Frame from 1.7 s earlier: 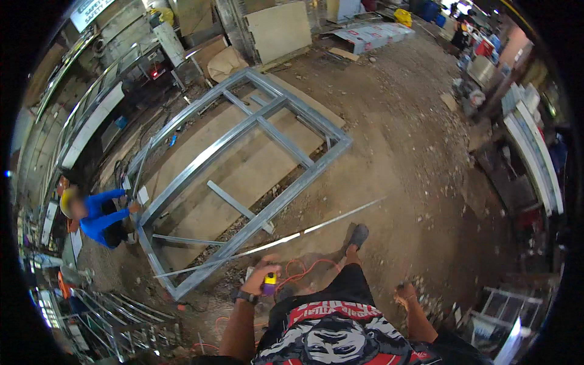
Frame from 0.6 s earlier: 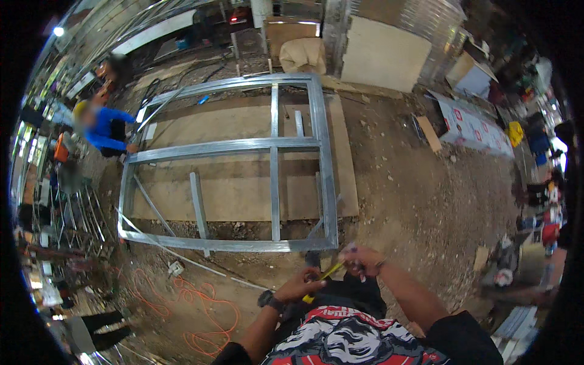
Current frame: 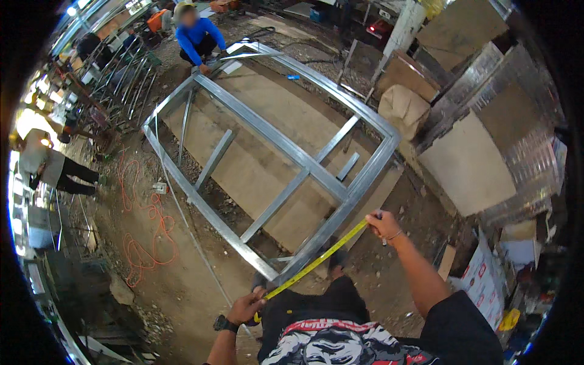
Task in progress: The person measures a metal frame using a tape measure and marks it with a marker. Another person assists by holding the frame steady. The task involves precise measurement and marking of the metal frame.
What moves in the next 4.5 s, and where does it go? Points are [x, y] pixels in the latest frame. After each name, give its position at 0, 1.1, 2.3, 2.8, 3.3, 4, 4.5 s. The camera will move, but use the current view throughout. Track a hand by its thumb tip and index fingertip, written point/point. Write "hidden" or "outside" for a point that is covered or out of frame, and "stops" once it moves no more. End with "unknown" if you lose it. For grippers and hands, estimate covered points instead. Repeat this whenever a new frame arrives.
yellow and purple tape measure: [256, 313] [293, 268] [274, 199] [274, 197] [274, 197] [273, 204] [273, 199]
white marker with black end: [381, 228] [330, 192] [301, 164] [309, 151] [318, 169] stops
left hand: [262, 302]/[261, 304] [294, 254]/[288, 258] [278, 197]/[275, 198] [277, 194]/[275, 194] stops
right hand: [366, 219]/[367, 222] [326, 197]/[323, 195] [300, 167]/[299, 166] [303, 155]/[303, 155] [315, 162]/[311, 164] stops

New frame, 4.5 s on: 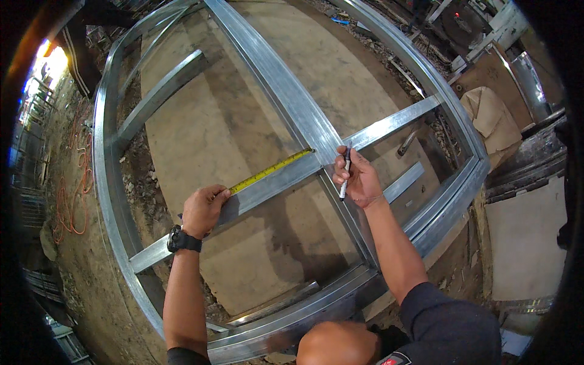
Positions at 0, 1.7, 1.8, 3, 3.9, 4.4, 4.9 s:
yellow and purple tape measure: [214, 206] [210, 225] stops
white marker with black end: [346, 173] [339, 164] [341, 169] [333, 154] [331, 153] [336, 154] [347, 150]
right hand: [355, 149]/[338, 149] [337, 156]/[323, 149] [337, 156]/[323, 149] [309, 156]/[311, 155] [309, 155]/[310, 154] [313, 153]/[315, 152] [322, 148]/[329, 146]

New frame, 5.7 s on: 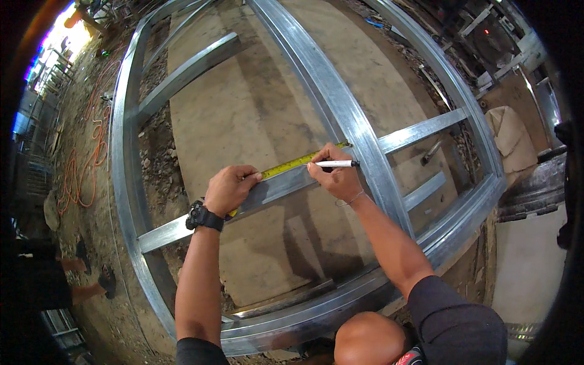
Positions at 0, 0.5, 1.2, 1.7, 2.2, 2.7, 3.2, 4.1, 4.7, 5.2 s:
yellow and purple tape measure: [233, 210] [233, 211] [234, 210] [234, 211] [234, 211] [235, 210] [226, 198] [190, 226] stops
white marker with black end: [334, 163] [330, 168] [343, 163] [327, 172] [323, 173] [319, 165] [315, 169] [316, 167] [311, 166] [311, 167]
left hand: [258, 177]/[256, 178] [258, 177]/[254, 177] [259, 177]/[257, 177] [259, 176]/[256, 176] [260, 176]/[256, 176] [261, 176]/[258, 176] [233, 191]/[227, 189] [199, 206]/[197, 205] stops
right hand: [309, 164]/[317, 164] [307, 167]/[315, 166] [316, 155]/[314, 146] [299, 165]/[314, 171] [297, 163]/[313, 170] [300, 155]/[300, 146] [299, 163]/[297, 159] [304, 162]/[299, 154] [298, 157]/[296, 153] [299, 156]/[298, 152]

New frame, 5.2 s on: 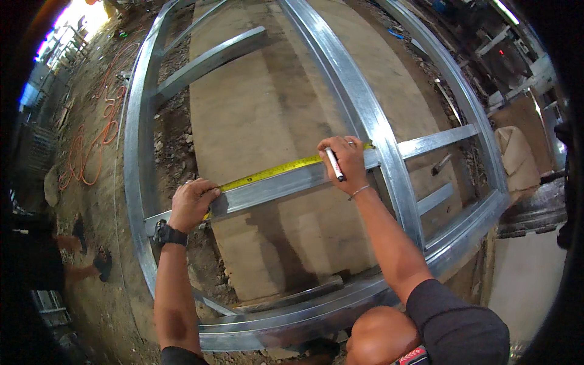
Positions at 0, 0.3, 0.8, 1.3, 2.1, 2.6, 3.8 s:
white marker with black end: [334, 164] [342, 159] [335, 163] [333, 208] [344, 213] [346, 213] [316, 194]
right hand: [323, 153]/[323, 149] [327, 149]/[326, 144] [326, 150]/[324, 144] [319, 190]/[316, 180] [332, 195]/[330, 186] [332, 196]/[330, 187] [297, 185]/[300, 179]

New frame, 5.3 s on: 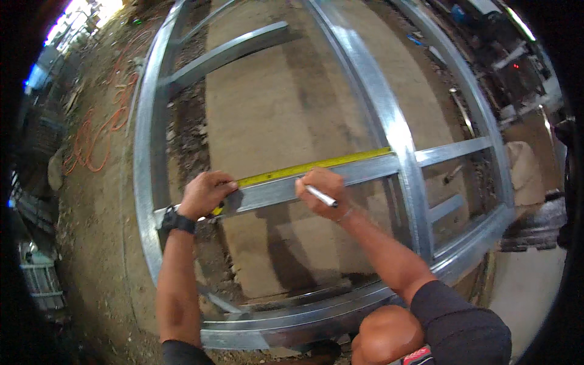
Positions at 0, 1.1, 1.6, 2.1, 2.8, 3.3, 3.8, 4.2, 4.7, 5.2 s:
white marker with black end: [320, 195] [323, 192] [319, 192] [392, 260] [364, 208] [314, 182] [319, 178] [351, 163] [346, 167] [319, 191]
right hand: [300, 185]/[308, 188] [299, 182]/[308, 186] [297, 183]/[307, 186] [377, 249]/[373, 242] [341, 205]/[348, 203] [289, 174]/[306, 180] [292, 171]/[304, 179] [333, 146]/[332, 152] [325, 158]/[326, 149] [299, 183]/[302, 174]

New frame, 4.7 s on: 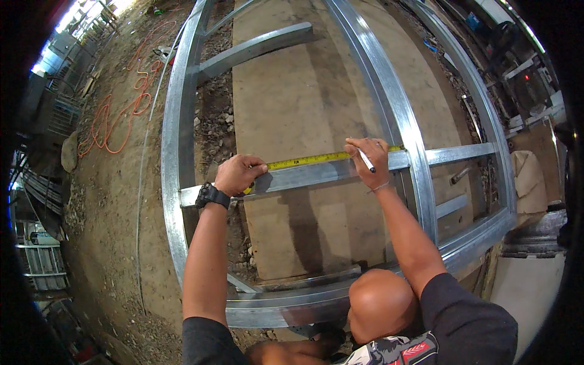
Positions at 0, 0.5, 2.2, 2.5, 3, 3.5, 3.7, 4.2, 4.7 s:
yellow and purple tape measure: [248, 189] [250, 188] [212, 198] [207, 195] [209, 195] stops
white marker with black end: [366, 160] [341, 178] [339, 159] [329, 157] [337, 154] [370, 157] [361, 160] [324, 170] [362, 152]
left hand: [265, 169]/[261, 167] [266, 168]/[261, 166] [229, 179]/[226, 178] [224, 179]/[223, 180] [227, 178]/[225, 177] stops
right hand: [348, 149]/[349, 142] [324, 169]/[327, 162] [328, 153]/[326, 145] [326, 157]/[322, 145] [333, 149]/[331, 142] [351, 144]/[352, 141] [338, 154]/[342, 152] [302, 165]/[310, 167] [342, 142]/[349, 147]

